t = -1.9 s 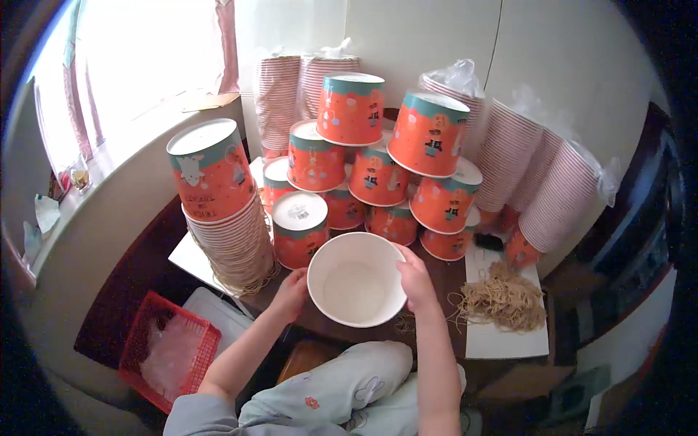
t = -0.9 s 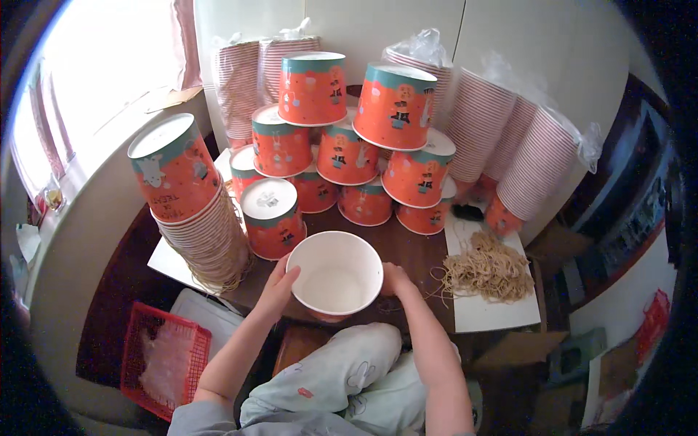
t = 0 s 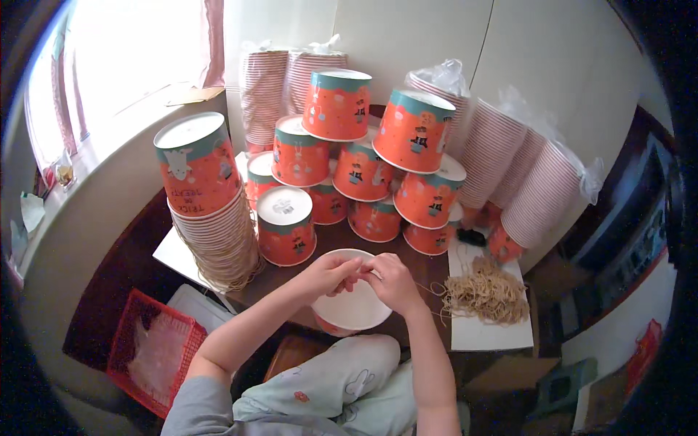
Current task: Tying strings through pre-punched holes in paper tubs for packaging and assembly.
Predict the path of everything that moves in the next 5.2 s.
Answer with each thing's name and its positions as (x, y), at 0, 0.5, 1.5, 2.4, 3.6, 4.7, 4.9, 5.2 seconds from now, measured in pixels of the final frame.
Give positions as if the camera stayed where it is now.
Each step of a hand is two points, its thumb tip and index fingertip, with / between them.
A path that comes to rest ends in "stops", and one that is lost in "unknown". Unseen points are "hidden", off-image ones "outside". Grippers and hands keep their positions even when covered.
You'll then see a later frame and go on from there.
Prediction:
twine handle string: (376, 274) (372, 277) (357, 280) (384, 285) (379, 284) (391, 271) (393, 276) (362, 282)
left hand: (360, 261)/(362, 275) (354, 277)/(348, 285) (323, 279)/(321, 274) (318, 278)/(316, 281) (302, 284)/(306, 277) (286, 278)/(288, 279) stops
right hand: (362, 274)/(366, 268) (358, 277)/(359, 271) (331, 278)/(332, 274) (325, 277)/(327, 273) (316, 280)/(320, 280) (417, 266)/(420, 262) (427, 270)/(434, 256) (333, 306)/(327, 287)

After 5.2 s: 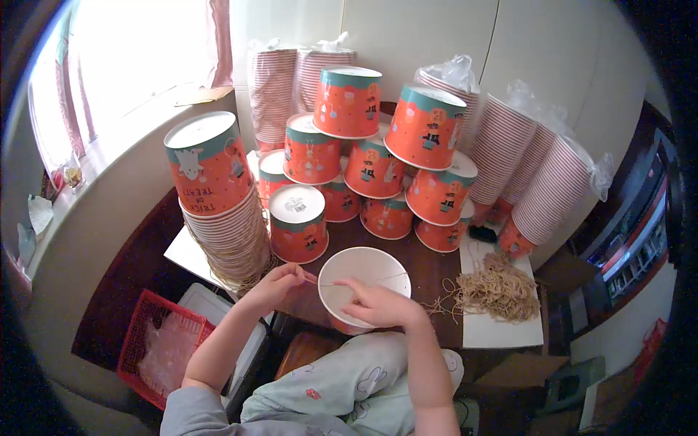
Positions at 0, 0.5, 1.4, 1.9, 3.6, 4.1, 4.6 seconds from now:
twine handle string: (376, 280) (330, 287) (338, 274) (325, 274) (319, 287) stops
left hand: (301, 276)/(303, 279) (308, 251)/(308, 253) (335, 273)/(338, 275) (324, 273)/(325, 272) (313, 294)/(311, 284) (308, 288)/(310, 280) (310, 286)/(310, 279)
right hand: (347, 303)/(341, 285) (348, 287)/(350, 280) (340, 277)/(340, 259) (315, 297)/(317, 287) (324, 287)/(329, 282) stops

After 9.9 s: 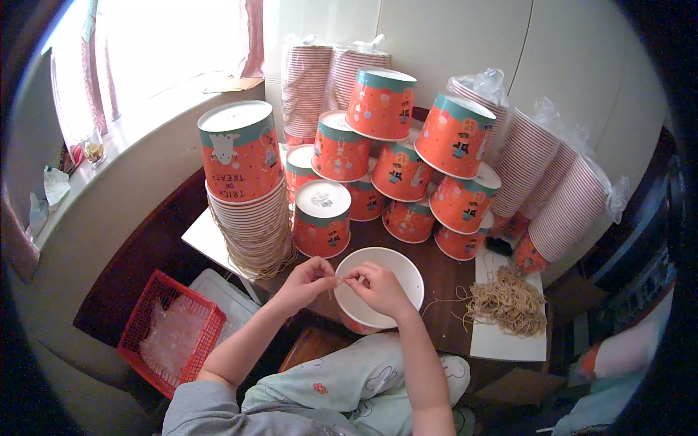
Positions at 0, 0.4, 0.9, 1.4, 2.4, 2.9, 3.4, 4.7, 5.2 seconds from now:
twine handle string: (341, 280) (341, 280) (343, 279) (344, 280) (358, 288) (396, 311) (413, 310) (402, 283) (372, 294)
left hand: (336, 279)/(333, 276) (339, 282)/(337, 283) (339, 278)/(338, 277) (337, 283)/(337, 277) (339, 292)/(339, 287) (331, 284)/(328, 279) (330, 292)/(327, 289) (377, 287)/(407, 284) (392, 277)/(387, 272)
right hand: (350, 282)/(350, 278) (348, 281)/(349, 277) (349, 282)/(352, 277) (352, 282)/(355, 277) (389, 296)/(386, 284) (422, 308)/(425, 302) (463, 306)/(465, 298) (424, 272)/(402, 253) (426, 269)/(423, 260)

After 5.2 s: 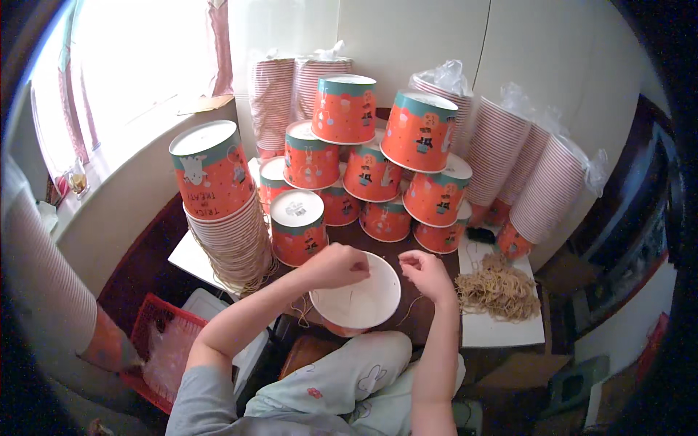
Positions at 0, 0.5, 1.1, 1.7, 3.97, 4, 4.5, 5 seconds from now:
orange paper tub with white interior: (354, 294) (355, 292) (359, 295) (381, 287) stops
twine handle string: (351, 294) (360, 313) (352, 262) (364, 237) (414, 296) (414, 296) (414, 296) (330, 260)
left hand: (369, 276)/(364, 272) (386, 288)/(376, 289) (360, 243)/(357, 250) (365, 243)/(364, 243) (338, 271)/(343, 265) (338, 271)/(343, 265) (335, 269)/(337, 267) (299, 238)/(301, 245)
right hand: (403, 265)/(399, 257) (402, 288)/(397, 279) (395, 283)/(401, 281) (365, 248)/(366, 240) (356, 269)/(359, 270) (355, 270)/(358, 270) (351, 272)/(355, 269) (346, 307)/(353, 295)

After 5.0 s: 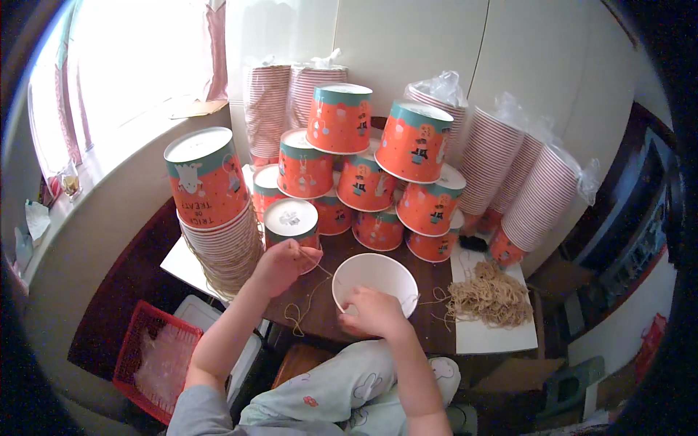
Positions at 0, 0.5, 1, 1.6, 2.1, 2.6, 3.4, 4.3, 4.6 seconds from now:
twine handle string: (324, 270) (340, 294) (337, 286) (329, 291) (328, 292) stops
left hand: (293, 248)/(295, 255) (323, 278)/(327, 272) (333, 291)/(334, 291) (321, 288)/(322, 288) (323, 297)/(321, 286) (315, 295)/(310, 285) (314, 296)/(313, 288) (321, 296)/(323, 296) (320, 297)/(323, 297)
right hand: (340, 317)/(347, 305) (359, 300)/(353, 294) (344, 293)/(342, 287) (326, 323)/(328, 318) (329, 299)/(331, 283) (329, 296)/(333, 282) unknown

